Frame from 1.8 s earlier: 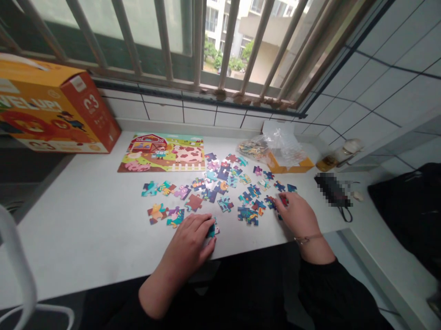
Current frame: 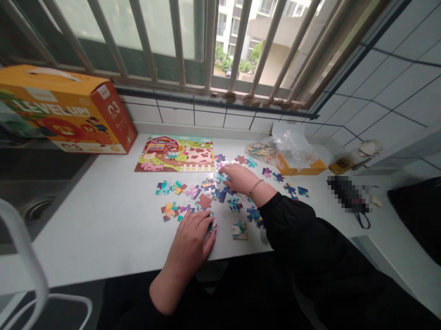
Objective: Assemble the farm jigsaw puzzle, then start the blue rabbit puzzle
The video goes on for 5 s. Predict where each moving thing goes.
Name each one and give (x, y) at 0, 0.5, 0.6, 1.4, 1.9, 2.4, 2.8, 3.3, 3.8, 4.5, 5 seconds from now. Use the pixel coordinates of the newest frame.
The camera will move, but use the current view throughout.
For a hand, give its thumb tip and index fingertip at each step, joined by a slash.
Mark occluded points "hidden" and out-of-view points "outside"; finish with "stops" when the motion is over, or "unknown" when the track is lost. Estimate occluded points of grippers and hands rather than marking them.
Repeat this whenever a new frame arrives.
corner puzzle piece with white rabbit: (240, 230) (240, 230) (240, 230) hidden hidden hidden (239, 230) (236, 228) (223, 240) stops
light blue puzzle piece: (221, 177) (222, 188) (223, 213) (218, 216) (221, 218) (219, 216) (221, 219) (223, 223) stops
purple and teal edge puzzle piece: (294, 218) (294, 218) (294, 218) (294, 218) (294, 218) (294, 218) (294, 218) (294, 218) (294, 218) (294, 219) (241, 233)
left hand: (211, 229)/(215, 221) (206, 230)/(209, 221) (206, 230)/(209, 223) (209, 232)/(214, 226) (210, 232)/(216, 223) (210, 232)/(216, 225) (209, 232)/(216, 225) (208, 235)/(217, 228) (216, 245)/(224, 233) (212, 244)/(216, 233) (202, 225)/(198, 216)
right hand: (227, 181)/(220, 176) (225, 195)/(217, 184) (225, 216)/(216, 208) (222, 227)/(215, 223) (227, 228)/(222, 218) (225, 226)/(216, 223) (247, 237)/(244, 221) (240, 235)/(236, 226) (224, 247)/(222, 238) (293, 224)/(290, 216) (243, 239)/(241, 233)

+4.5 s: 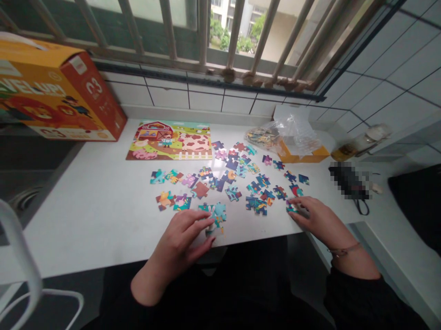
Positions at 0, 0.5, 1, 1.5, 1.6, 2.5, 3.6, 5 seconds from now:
corner puzzle piece with white rabbit: (216, 229) (217, 230) (218, 231) (219, 232) (223, 232) (231, 228) (232, 226) (233, 229)
purple and teal edge puzzle piece: (292, 206) (239, 222) (217, 230) hidden hidden hidden hidden hidden
left hand: (209, 233)/(213, 222) (198, 214)/(194, 206) (203, 217)/(200, 209) (217, 235)/(220, 224) (222, 237)/(225, 226) (224, 240)/(231, 231) (225, 244)/(230, 232) (223, 237)/(224, 238)
right hand: (292, 212)/(289, 204) (241, 228)/(239, 222) (220, 239)/(217, 232) (229, 239)/(227, 225) (230, 239)/(229, 228) (240, 235)/(233, 229) (239, 233)/(229, 227) (236, 236)/(229, 235)

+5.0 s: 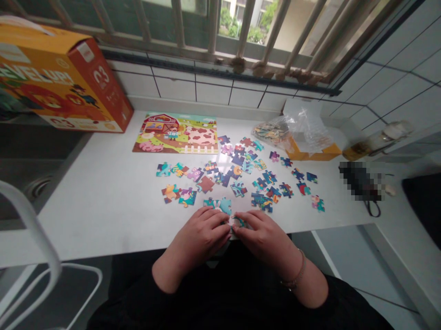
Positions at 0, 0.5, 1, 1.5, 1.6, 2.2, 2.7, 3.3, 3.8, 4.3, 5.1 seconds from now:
turquoise edge puzzle piece: (258, 146) (258, 146) (258, 145) (257, 146) (258, 146) (256, 148) (212, 225) (210, 228) (211, 228) (209, 227) (239, 202)
left hand: (228, 231)/(229, 233) (228, 234)/(233, 230) (232, 239)/(237, 230) (232, 238)/(236, 227) (232, 238)/(235, 227) (223, 235)/(219, 243) (209, 236)/(209, 216) (204, 234)/(208, 223) (204, 233)/(207, 225) (202, 230)/(207, 221) (198, 229)/(204, 220)
right hand: (241, 231)/(233, 230) (245, 254)/(231, 227) (261, 153)/(262, 147) (260, 152)/(260, 140) (260, 152)/(260, 140) (259, 150)/(259, 148) (216, 224)/(213, 217) (226, 231)/(221, 226) (223, 234)/(216, 225) (234, 222)/(230, 216) (241, 203)/(246, 200)

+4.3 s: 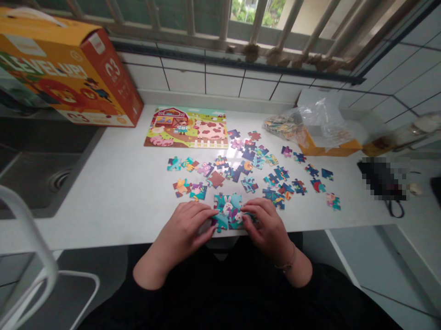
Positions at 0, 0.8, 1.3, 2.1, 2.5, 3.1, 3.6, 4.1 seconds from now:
turquoise edge puzzle piece: (221, 221) (252, 198) (249, 197) (249, 200) (247, 201) (252, 197) stops
left hand: (213, 224)/(218, 215) (210, 223)/(216, 214) (239, 227)/(246, 221) (241, 229)/(248, 219) (239, 226)/(247, 220) (243, 219)/(248, 213) (242, 218)/(247, 212) (219, 215)/(224, 211)
right hand: (245, 217)/(241, 212) (253, 198)/(257, 196) (251, 199)/(255, 195) (249, 199)/(245, 193) (251, 200)/(245, 192) (265, 204)/(258, 196) (271, 214)/(265, 212) (320, 196)/(315, 193)

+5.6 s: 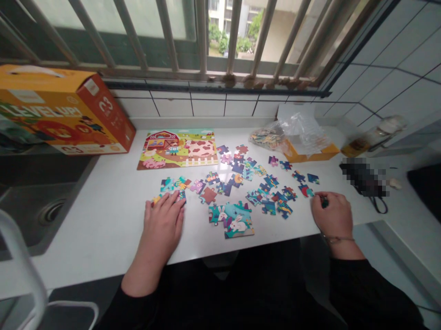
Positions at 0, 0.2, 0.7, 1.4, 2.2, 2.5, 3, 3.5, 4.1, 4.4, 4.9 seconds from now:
brown puzzle piece: (209, 195) (209, 195) (198, 188) stops
orange and brown puzzle piece: (158, 200) (153, 211) stops
teal and pink puzzle piece: (176, 195) (173, 197) (165, 202) stops
left hand: (182, 210)/(188, 201) (201, 208)/(205, 194) (205, 209)/(206, 195) (216, 222)/(219, 210) (216, 222)/(219, 212) (216, 222)/(218, 212) (216, 222)/(218, 212) (216, 222)/(218, 212) (198, 210)/(207, 205) (200, 209)/(207, 205) (211, 214)/(211, 208)
right hand: (316, 198)/(316, 197) (316, 198)/(315, 197) (316, 198)/(316, 197) (317, 197)/(316, 197) (317, 197)/(316, 197) (316, 197)/(316, 197) (317, 197)/(316, 197) (318, 199)/(316, 197) (283, 230)/(274, 218) (281, 230)/(273, 215) (285, 232)/(278, 222)

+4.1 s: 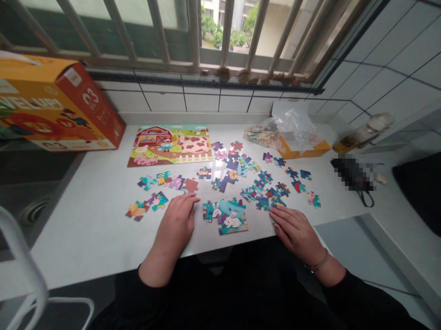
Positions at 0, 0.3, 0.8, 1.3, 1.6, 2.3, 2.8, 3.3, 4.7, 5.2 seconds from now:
dark blue leafy puzzle piece: (278, 204) (277, 203) (282, 208) (285, 207) (287, 207) (291, 207) stops
left hand: (191, 208)/(200, 202) (194, 207)/(201, 203) (205, 211)/(205, 206) (212, 223)/(213, 216) (213, 223)/(213, 214) (195, 205)/(196, 193) (196, 206)/(196, 195) (196, 205)/(194, 192) (195, 205)/(194, 196) (195, 205)/(194, 197)
right hand: (276, 225)/(267, 214) (274, 225)/(267, 211) (277, 227)/(271, 217) (282, 214)/(278, 208) (269, 215)/(264, 209) (257, 212)/(254, 211) (257, 212)/(253, 212) (274, 203)/(271, 199) (290, 191)/(279, 181) (289, 190)/(287, 186)

